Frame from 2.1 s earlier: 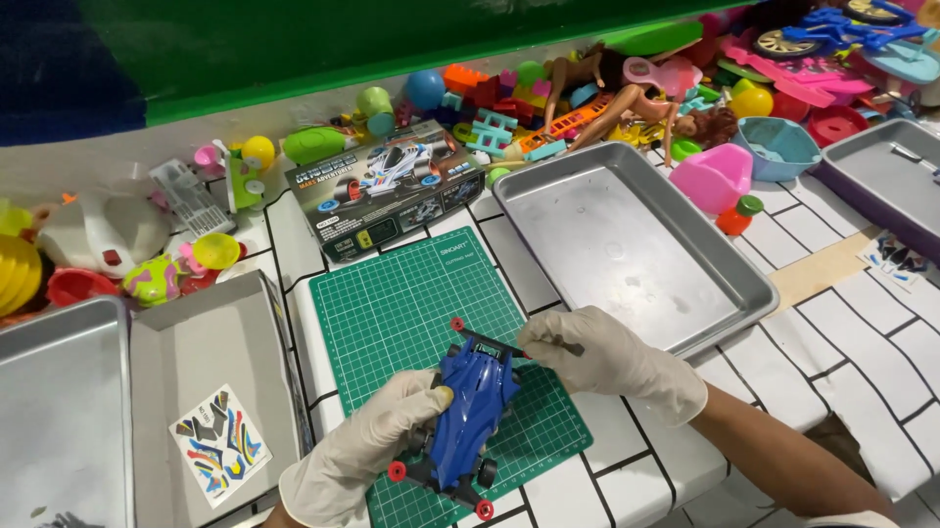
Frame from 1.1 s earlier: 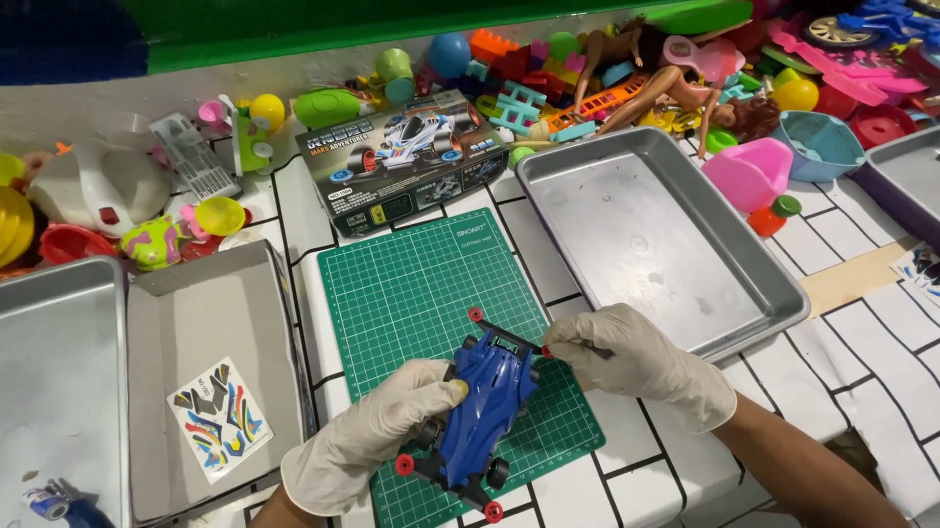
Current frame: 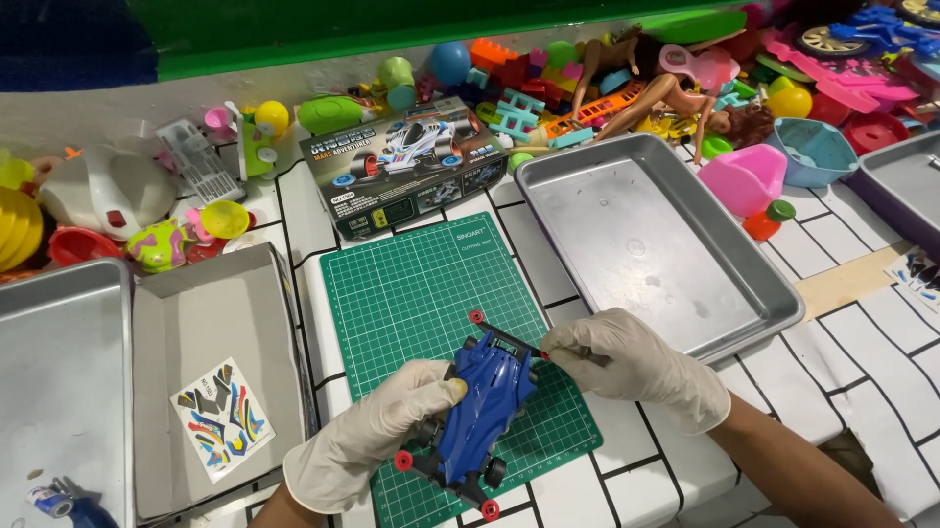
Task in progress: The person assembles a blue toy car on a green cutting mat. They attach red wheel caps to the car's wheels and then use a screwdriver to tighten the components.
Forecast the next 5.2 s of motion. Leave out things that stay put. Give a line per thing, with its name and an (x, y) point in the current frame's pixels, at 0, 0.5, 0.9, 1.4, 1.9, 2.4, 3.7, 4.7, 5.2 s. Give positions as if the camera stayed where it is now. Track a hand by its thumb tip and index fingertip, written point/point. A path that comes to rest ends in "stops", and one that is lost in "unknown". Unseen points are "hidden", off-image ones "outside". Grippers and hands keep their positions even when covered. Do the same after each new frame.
left hand: (465, 386)/(471, 412) (463, 386)/(469, 412) (465, 384)/(471, 412) (466, 387)/(480, 411) (466, 386)/(465, 412) (466, 389)/(474, 415) (467, 390)/(452, 413) (466, 378)/(488, 396) (458, 383)/(473, 392)
right hand: (554, 349)/(547, 357) (556, 347)/(552, 358) (557, 350)/(552, 355) (555, 346)/(551, 358) (551, 349)/(551, 357) (553, 353)/(550, 360) (560, 347)/(553, 352) (644, 244)/(642, 256) (710, 205)/(716, 214)

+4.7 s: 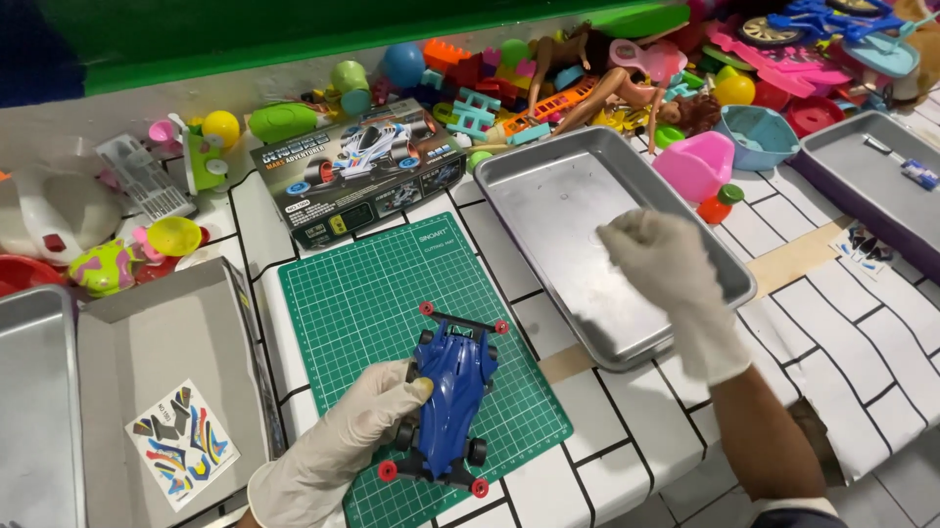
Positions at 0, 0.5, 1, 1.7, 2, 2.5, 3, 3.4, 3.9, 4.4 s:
blue toy car: (448, 396) (441, 395) (403, 335) (401, 329) stops
left hand: (430, 382)/(455, 398) (420, 387)/(440, 395) (382, 339)/(398, 329) (379, 335)/(396, 316) (381, 336)/(398, 313) (388, 326)/(394, 307) (389, 324)/(394, 304) (389, 320)/(394, 304) (393, 326)/(396, 309) (394, 331)/(398, 314)
right hand: (601, 236)/(600, 248) (667, 194)/(673, 202) (574, 237)/(561, 235) (481, 356)/(478, 357) (472, 367)/(463, 360) (465, 364)/(457, 366) (464, 368)/(455, 364) (468, 366)/(463, 366) stops

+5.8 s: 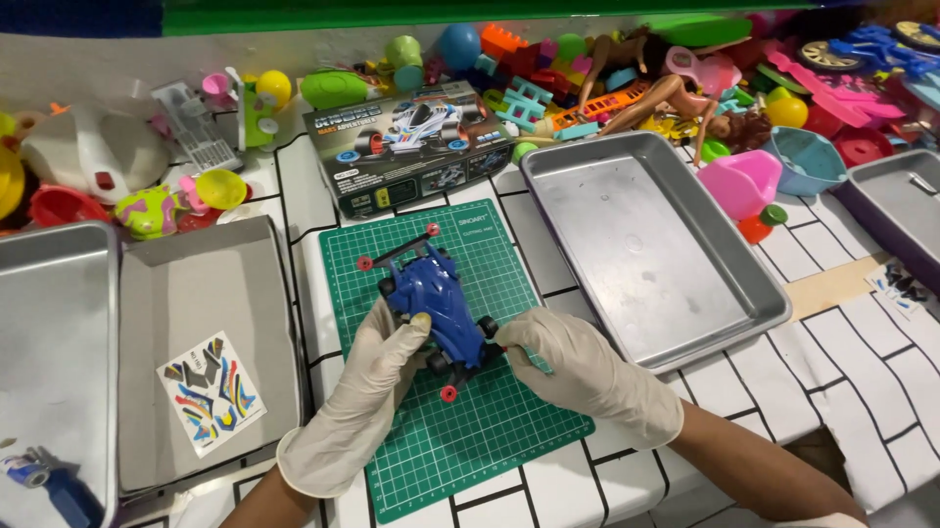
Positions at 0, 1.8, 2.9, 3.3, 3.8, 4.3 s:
left hand: (427, 317)/(421, 289) (449, 343)/(439, 295) (453, 339)/(428, 302) (454, 338)/(427, 297) (456, 340)/(433, 300) (454, 339)/(435, 306)
right hand: (516, 342)/(504, 340) (650, 162)/(626, 166) (520, 359)/(519, 347) (518, 355)/(531, 359) (520, 358)/(542, 363) (518, 361)/(548, 370)

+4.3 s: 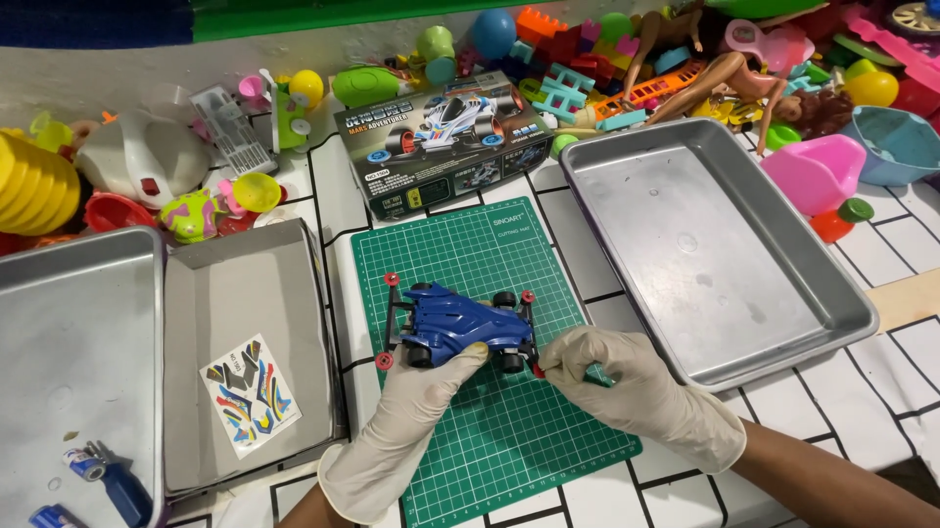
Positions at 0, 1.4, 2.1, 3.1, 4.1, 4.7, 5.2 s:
left hand: (484, 346)/(465, 310) (475, 369)/(484, 318) (486, 353)/(475, 310) (412, 321)/(448, 298) (489, 350)/(471, 304) (489, 351)/(478, 310) (480, 340)/(467, 306)
right hand: (551, 373)/(583, 385) (548, 378)/(569, 385) (558, 373)/(564, 393) (548, 377)/(560, 392) (555, 376)/(551, 387) (555, 373)/(554, 388) (576, 360)/(568, 350)

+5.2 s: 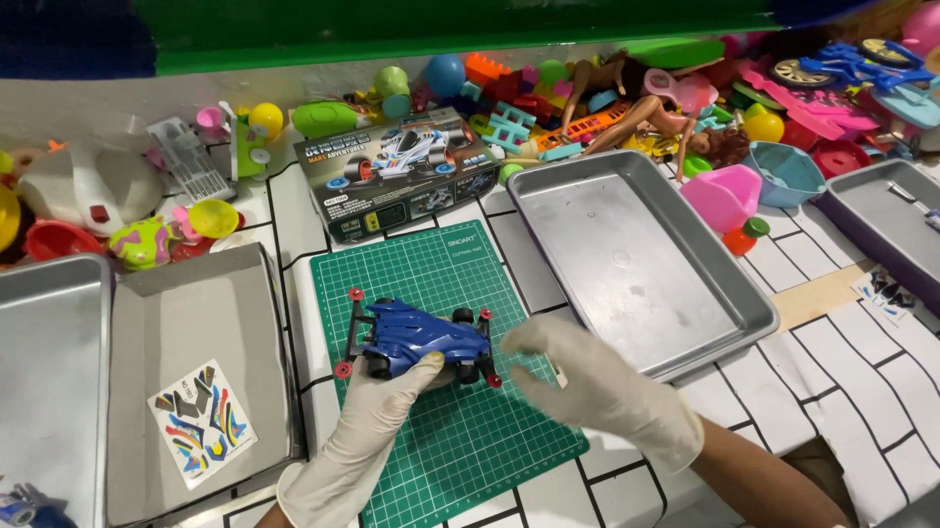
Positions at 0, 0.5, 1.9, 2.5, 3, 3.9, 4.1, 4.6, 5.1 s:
blue toy car: (420, 340) (438, 375) (448, 512) (452, 502) (446, 494) (437, 488) stops
left hand: (437, 355)/(425, 325) (414, 355)/(446, 391) (439, 485)/(434, 478) (465, 475)/(418, 461) (463, 467)/(410, 459) (464, 463)/(402, 460) (465, 461)/(404, 461) (466, 462)/(414, 467) (466, 464)/(403, 451)
right hand: (524, 365)/(516, 356) (611, 187)/(601, 185) (504, 392)/(497, 384) (501, 397)/(500, 386) (499, 398)/(497, 388) (503, 398)/(500, 397) (506, 392)/(490, 372) (508, 398)/(497, 399) (511, 384)/(499, 401)

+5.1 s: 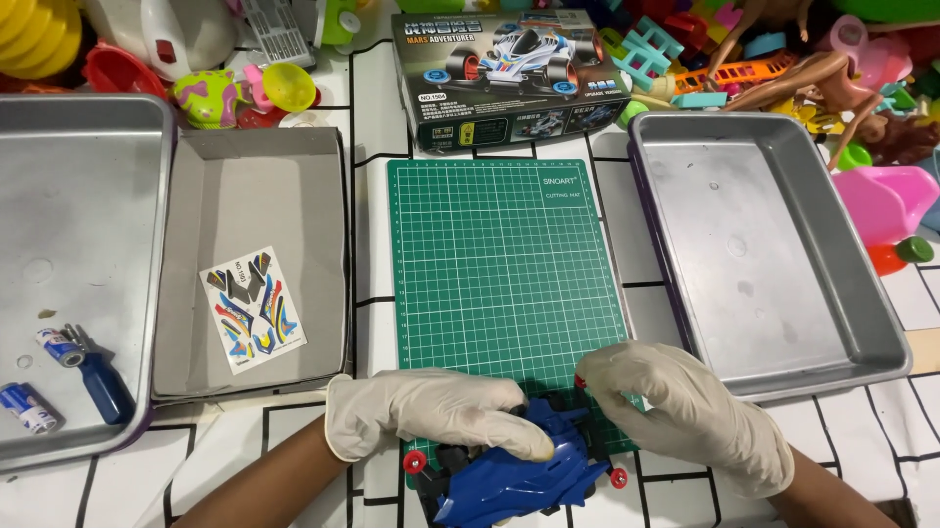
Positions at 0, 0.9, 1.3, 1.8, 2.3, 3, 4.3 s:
blue toy car: (517, 471) (519, 471) (519, 471) (544, 451) (546, 413) (537, 340) (526, 317)
left hand: (553, 452)/(480, 415) (556, 449)/(482, 422) (555, 450)/(486, 410) (574, 423)/(495, 406) (549, 377)/(557, 400) (533, 349)/(532, 335) (503, 321)/(469, 327)
right hand: (606, 367)/(601, 390) (593, 376)/(594, 379) (614, 368)/(603, 395) (596, 348)/(588, 360) (623, 290)/(620, 276) (573, 319)/(560, 296) (554, 319)/(558, 281)

